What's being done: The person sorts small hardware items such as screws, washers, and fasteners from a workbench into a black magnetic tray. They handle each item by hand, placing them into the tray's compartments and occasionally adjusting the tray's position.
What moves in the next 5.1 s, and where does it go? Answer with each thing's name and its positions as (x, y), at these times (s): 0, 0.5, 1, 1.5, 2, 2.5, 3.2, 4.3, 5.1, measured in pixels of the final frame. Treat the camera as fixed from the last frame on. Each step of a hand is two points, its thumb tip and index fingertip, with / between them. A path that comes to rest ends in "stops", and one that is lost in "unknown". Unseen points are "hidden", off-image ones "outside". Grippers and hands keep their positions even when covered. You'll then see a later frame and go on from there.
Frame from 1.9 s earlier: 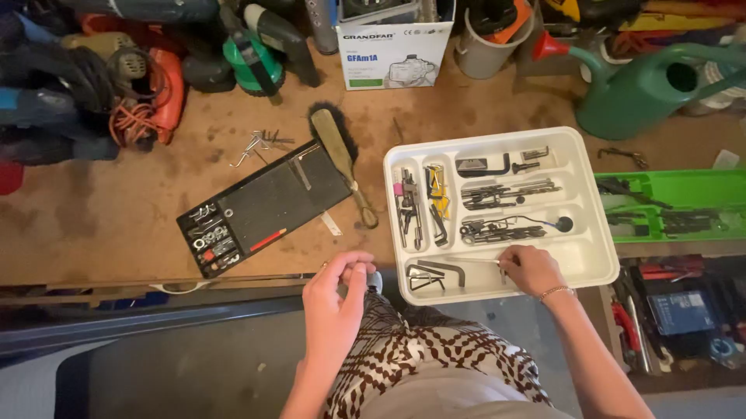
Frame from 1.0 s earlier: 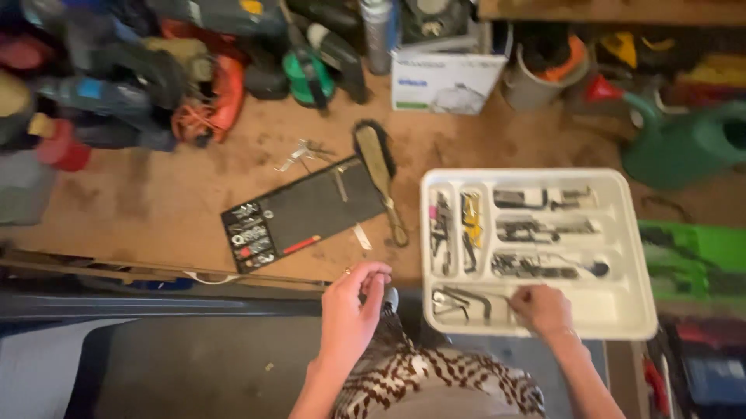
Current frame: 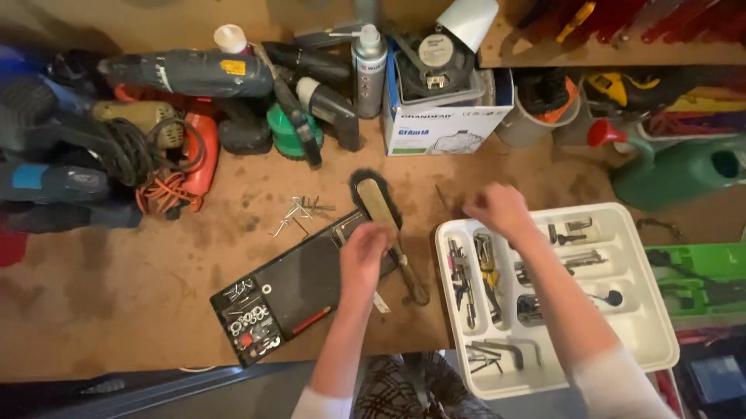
black compartment tray: (301, 286) (301, 286) (301, 286) (301, 286) (301, 286) (301, 286) (301, 286) (314, 259) (312, 257)
dark medium hex key: (442, 197) (449, 192) (539, 241) (519, 341) (515, 338) (518, 343) hidden (533, 345) (533, 345)
left hand: (384, 238)/(390, 227) (296, 306)/(300, 296) (392, 340)/(398, 328) (452, 381)/(459, 369) (456, 406)/(464, 393) (457, 404)/(466, 392) (373, 366)/(372, 354) (323, 286)/(341, 281) (325, 285)/(341, 281)
right hand: (467, 209)/(480, 211) (457, 194)/(463, 190) (548, 262)/(553, 263) (531, 346)/(530, 338) (524, 343)/(526, 340) (527, 344)/(518, 340) (477, 356)/(474, 351) (382, 348)/(391, 308) (381, 303)/(386, 294)

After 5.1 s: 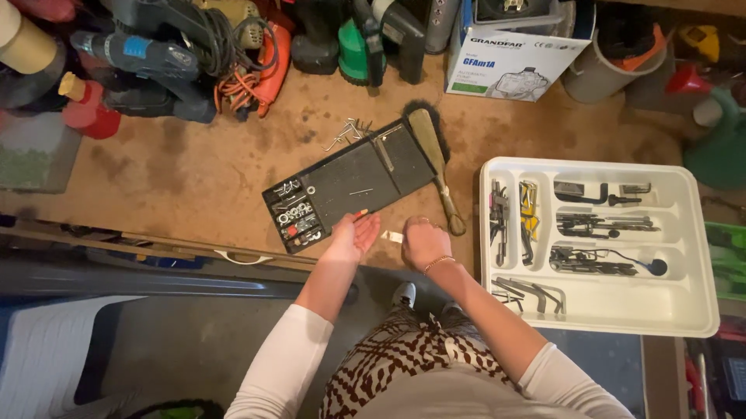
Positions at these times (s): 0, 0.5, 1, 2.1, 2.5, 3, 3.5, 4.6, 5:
black compartment tray: (349, 185) (348, 186) (347, 185) (355, 203) stops
small flat pale metal strip: (394, 236) (383, 249) hidden hidden hidden hidden hidden hidden hidden
short dark hex key: (378, 138) (378, 138) (378, 138) (378, 138) (378, 138) (374, 133) (377, 129) (418, 175) (488, 220)
small dark hex key: (372, 131) (372, 131) (372, 131) (372, 131) (372, 131) (375, 127) (377, 124) (418, 170) (514, 219)
left hand: (355, 216)/(370, 217) (352, 216)/(371, 218) (349, 213)/(368, 215) (365, 273)/(376, 272) (343, 275)/(352, 273) (317, 298)/(328, 294) (316, 287)/(327, 285) (387, 207)/(393, 203) (523, 262)/(534, 292)
right hand: (405, 240)/(411, 233) (391, 276)/(392, 247) (395, 278)/(392, 271) (498, 199)/(504, 193) (414, 170)/(420, 171) (381, 141)/(387, 137) (384, 138)/(391, 132) (414, 167)/(413, 170) (514, 278)/(514, 275)

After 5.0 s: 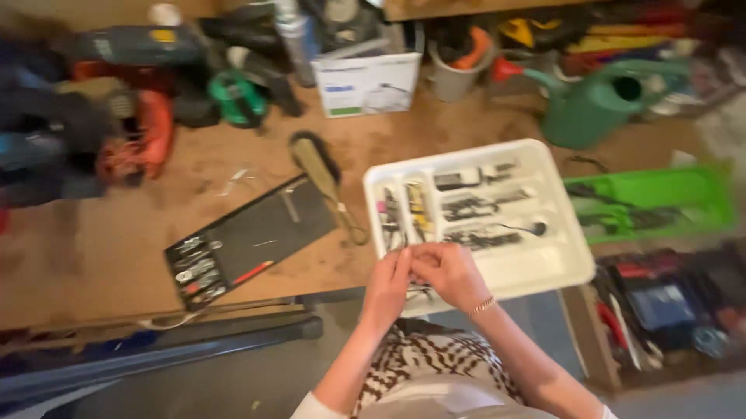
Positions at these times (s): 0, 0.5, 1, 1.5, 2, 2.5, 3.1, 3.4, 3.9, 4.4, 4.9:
short dark hex key: (364, 219) (470, 257) (479, 286) hidden hidden hidden hidden hidden hidden hidden hidden
small dark hex key: (392, 211) (513, 238) (524, 225) (522, 273) (546, 226) (531, 226) (534, 207) hidden hidden hidden hidden
silver hex key: (228, 187) (228, 187) (228, 187) (228, 187) (228, 187) (228, 187) (228, 187) hidden hidden hidden (276, 183)
left hand: (408, 248)/(426, 272) (465, 267)/(481, 280) (469, 295)/(476, 298) (506, 286)/(505, 297) (476, 279)/(475, 290) (460, 310)/(463, 314) (445, 285)/(449, 288) (392, 293)/(398, 293) (249, 196)/(257, 194) (260, 171)/(262, 174) (273, 188)/(271, 197)
right hand: (405, 264)/(405, 261) (508, 243)/(506, 237) (522, 227)/(520, 223) (519, 277)/(511, 266) (539, 227)/(542, 220) (526, 221)/(530, 220) (548, 215)/(530, 203) (504, 220)/(488, 213) (428, 238)/(414, 240) (430, 253)/(417, 253) (320, 211)/(311, 214)

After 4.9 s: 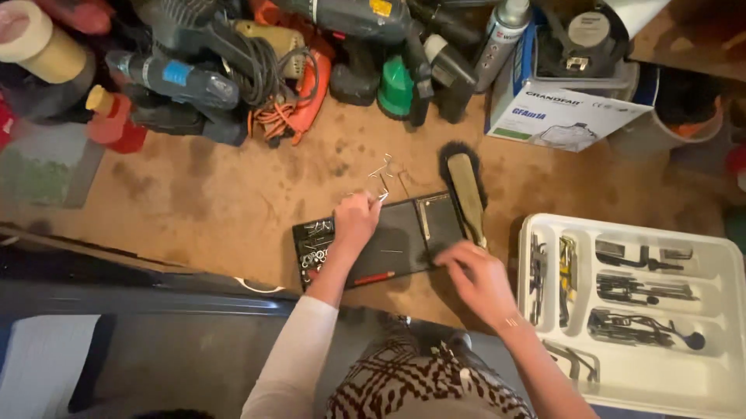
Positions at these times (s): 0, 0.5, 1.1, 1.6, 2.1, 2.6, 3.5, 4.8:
silver hex key: (382, 196) (396, 230) (495, 303) (679, 350) (650, 333) (650, 332) hidden hidden
silver hex key: (378, 171) (378, 171) (370, 186) (456, 253) (604, 368) (678, 375) hidden hidden
left hand: (380, 202)/(373, 209) (395, 237)/(389, 235) (352, 194)/(354, 199) (382, 223)/(379, 223) (556, 364)/(562, 349) (626, 371)/(628, 367) (531, 357)/(538, 347) (353, 180)/(353, 180)
right hand: (449, 263)/(438, 263) (405, 228)/(397, 225) (509, 297)/(495, 296) (668, 360)/(670, 351) (647, 338)/(647, 335) (696, 372)/(696, 370) (720, 346)/(717, 336) (558, 353)/(552, 340)

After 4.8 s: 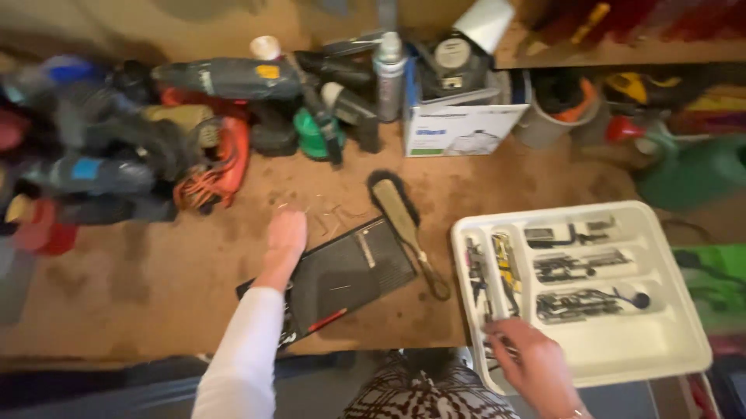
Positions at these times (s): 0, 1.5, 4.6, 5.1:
left hand: (292, 223)/(294, 223) (337, 293)/(334, 287) (513, 298)/(507, 300) (432, 288)/(429, 288)
right hand: (492, 341)/(485, 330) (536, 291)/(539, 285) unknown

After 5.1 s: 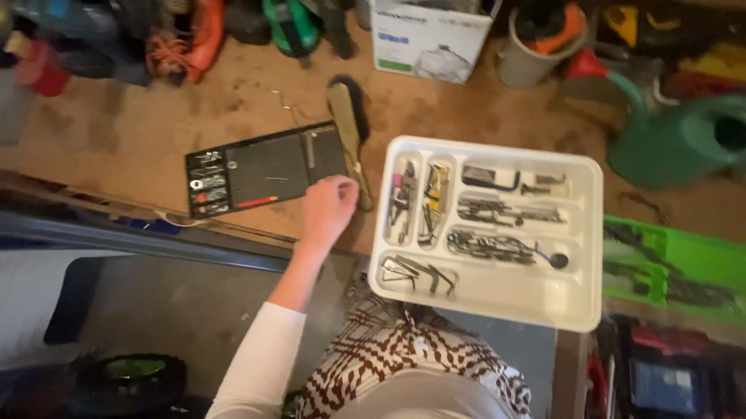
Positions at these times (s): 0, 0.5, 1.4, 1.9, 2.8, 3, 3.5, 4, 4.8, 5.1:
wooden hand brush: (349, 137) (349, 137) (349, 137) (349, 137) (349, 137) (349, 137) (349, 137) (349, 137) (345, 116) (373, 129)
small silver hex key: (279, 97) (279, 97) (285, 99) (283, 102) (406, 224) (424, 237) hidden hidden hidden hidden
thin dark hex key: (293, 114) (297, 108) (304, 99) (282, 89) (487, 195) (458, 183) hidden hidden hidden hidden
left hand: (352, 186)/(355, 189) (291, 119)/(295, 125) (276, 103)/(280, 104) (277, 113)/(281, 109) (404, 242)/(406, 230) (419, 252)/(422, 242) (438, 215)/(437, 212) (372, 239)/(374, 234) (213, 210)/(214, 215) (215, 200)/(211, 195)

